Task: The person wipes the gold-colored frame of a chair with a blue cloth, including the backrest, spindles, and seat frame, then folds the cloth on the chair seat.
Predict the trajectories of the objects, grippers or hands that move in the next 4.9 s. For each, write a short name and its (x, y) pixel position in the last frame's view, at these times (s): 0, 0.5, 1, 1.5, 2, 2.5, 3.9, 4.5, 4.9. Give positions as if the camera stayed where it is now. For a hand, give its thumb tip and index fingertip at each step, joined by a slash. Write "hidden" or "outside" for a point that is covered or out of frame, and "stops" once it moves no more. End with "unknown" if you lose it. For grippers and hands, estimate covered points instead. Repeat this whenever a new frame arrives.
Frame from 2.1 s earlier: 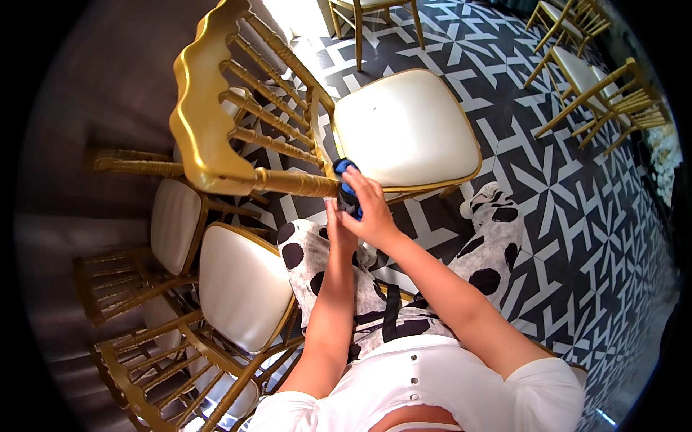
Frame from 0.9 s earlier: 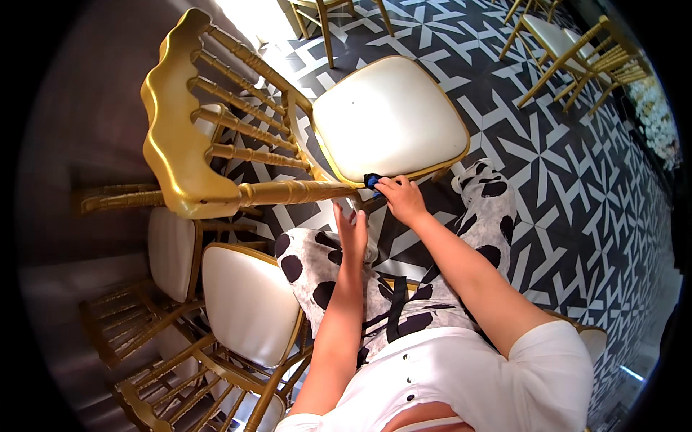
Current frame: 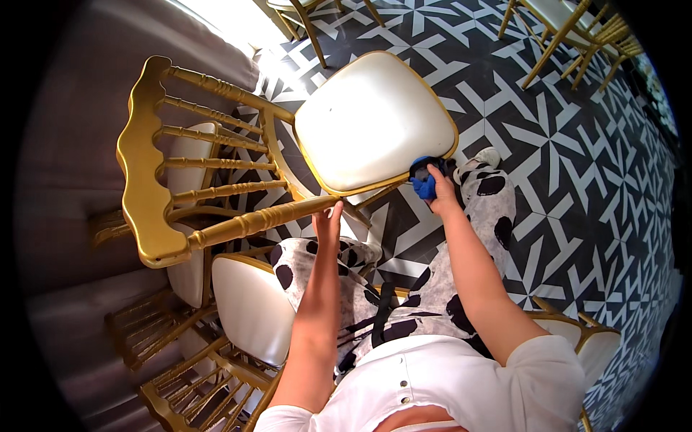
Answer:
gold chair with white seat: (314, 135) (313, 139) (303, 140) (291, 127) (289, 132) (284, 133) (283, 141) (283, 134) (287, 130)
blue cloth with black trim: (426, 178) (431, 171) (413, 135) (378, 146) (307, 164) (313, 169) (330, 180) (317, 175) (305, 165)
left hand: (339, 201)/(324, 198) (331, 198)/(326, 197) (304, 172)/(301, 177) (291, 147)/(288, 148) (298, 146)/(301, 156) (280, 149)/(292, 153) (259, 127)/(259, 128) (268, 132)/(260, 135) (279, 140)/(264, 137)
right hand: (429, 163)/(433, 163) (432, 155)/(425, 157) (409, 116)/(405, 121) (363, 140)/(389, 127) (304, 179)/(306, 153) (315, 187)/(313, 154) (327, 188)/(338, 169) (310, 174)/(324, 156) (301, 176)/(304, 154)

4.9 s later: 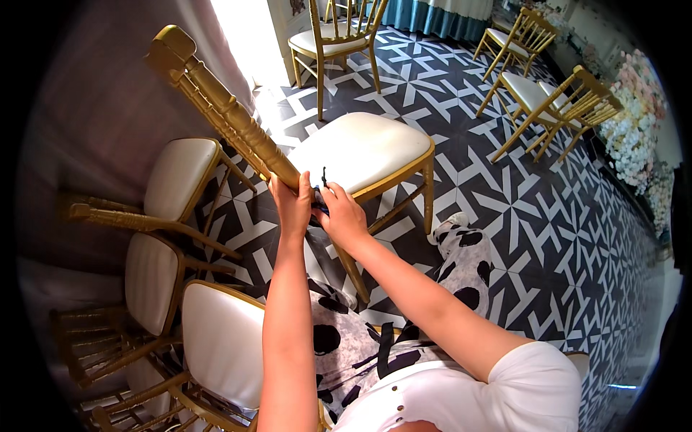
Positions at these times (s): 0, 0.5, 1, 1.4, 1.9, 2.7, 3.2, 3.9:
blue cloth with black trim: (322, 202) (328, 206) (324, 205) (323, 210) (323, 212) (329, 226) stops
right hand: (316, 212)/(323, 192) (318, 221)/(323, 195) (313, 214)/(318, 195) (314, 212)/(318, 190) (313, 213)/(320, 193) (324, 233)/(329, 204) (324, 233)/(328, 205) (324, 236)/(330, 211)

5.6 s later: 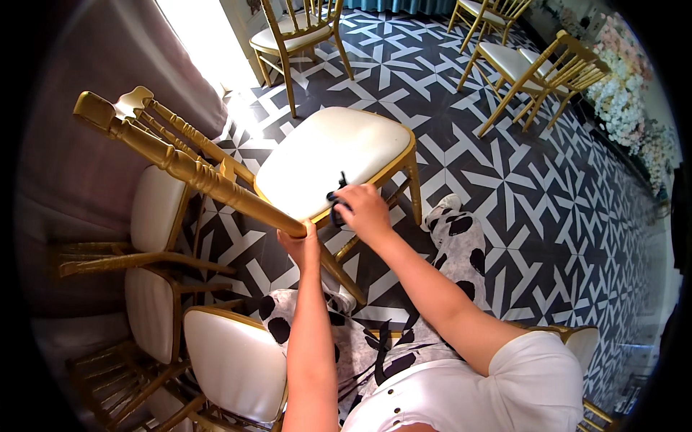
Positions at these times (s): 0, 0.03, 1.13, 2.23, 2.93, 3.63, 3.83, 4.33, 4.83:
blue cloth with black trim: (338, 205) (330, 208) (327, 209) (325, 206) (336, 206) (359, 193) (395, 169) (355, 177) (356, 165)
right hand: (340, 208)/(340, 194) (334, 214)/(332, 200) (329, 216)/(326, 203) (332, 214)/(327, 205) (337, 213)/(335, 198) (360, 193)/(357, 172) (395, 157)/(403, 137) (350, 179)/(354, 152) (364, 141)/(377, 120)

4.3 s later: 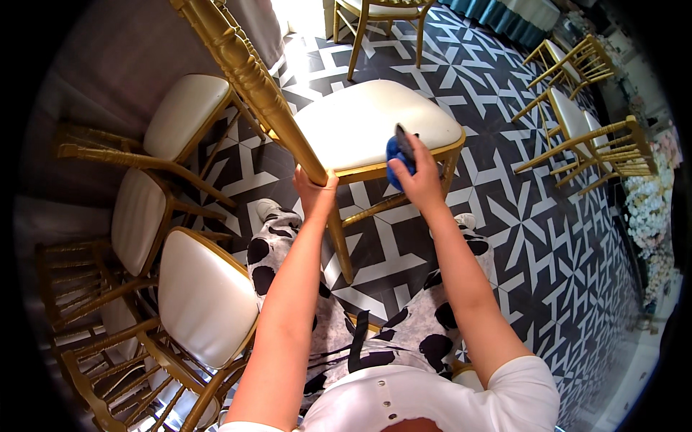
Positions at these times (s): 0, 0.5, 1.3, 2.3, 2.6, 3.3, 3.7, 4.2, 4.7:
blue cloth with black trim: (400, 159) (404, 147) (420, 129) (402, 137) (399, 129) (348, 138) (369, 128) (353, 132) (338, 141)
right hand: (394, 158)/(408, 133) (421, 127)/(440, 113) (415, 141)/(413, 125) (402, 154)/(397, 141) (392, 143)/(391, 138) (347, 158)/(344, 155) (368, 141)/(366, 139) (359, 140)/(354, 139) (341, 157)/(335, 155)

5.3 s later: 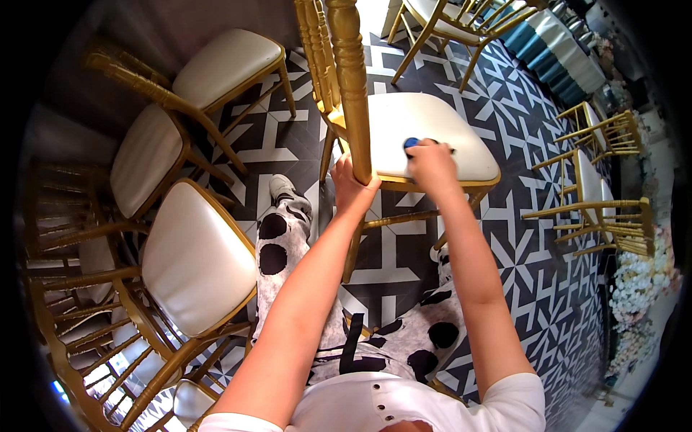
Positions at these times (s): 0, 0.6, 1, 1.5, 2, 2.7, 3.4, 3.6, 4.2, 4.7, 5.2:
gold chair with white seat: (375, 133) (374, 129) (376, 127) (376, 129) (374, 132) (367, 157) (344, 168) (351, 167) (349, 179) stops
blue cloth with black trim: (418, 146) (447, 141) (368, 199) (402, 202) (409, 209) (381, 218) (363, 239) (384, 243) (410, 225) (457, 199) (400, 224)
left hand: (373, 173)/(357, 154) (374, 164)/(357, 145) (366, 151)/(353, 139) (366, 149)/(354, 140) (365, 159)/(348, 145) (359, 224)/(340, 201) (338, 238)/(324, 215) (341, 236)/(327, 221) (398, 220)/(390, 212) (421, 177)/(434, 168) (362, 228)/(367, 218)
right hand: (419, 158)/(414, 157) (440, 152)/(441, 141) (360, 209)/(362, 194) (395, 211)/(397, 199) (404, 217)/(408, 203) (382, 232)/(384, 223) (367, 255)/(368, 244) (391, 236)/(393, 229) (420, 221)/(424, 212) (497, 211)/(503, 204) (433, 222)/(431, 216)

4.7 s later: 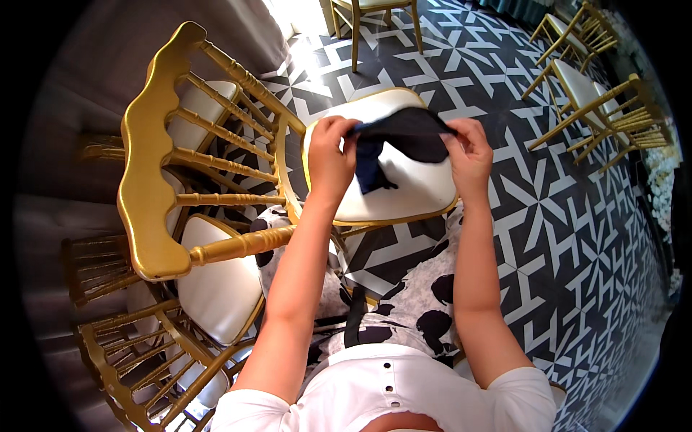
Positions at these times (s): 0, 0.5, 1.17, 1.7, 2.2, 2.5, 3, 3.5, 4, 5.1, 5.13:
blue cloth with black trim: (391, 143) (377, 191) (375, 196) (367, 149) (393, 178) (398, 184) (393, 187) (368, 189) (366, 187) (373, 177) (371, 176)
left hand: (350, 137)/(356, 125) (345, 206)/(345, 196) (341, 192)/(349, 192) (306, 143)/(295, 137) (347, 208)/(345, 196) (356, 213)/(350, 202) (361, 219)/(355, 204) (359, 222)/(339, 193) (397, 203)/(380, 172) (387, 212)/(383, 182) (384, 208)/(383, 183)
right hand: (443, 138)/(444, 128) (408, 178)/(406, 173) (380, 162)/(380, 173) (427, 116)/(423, 115) (450, 187)/(451, 184) (456, 201)/(459, 199) (423, 181)/(433, 170) (384, 181)/(390, 168) (418, 177)/(433, 161) stops

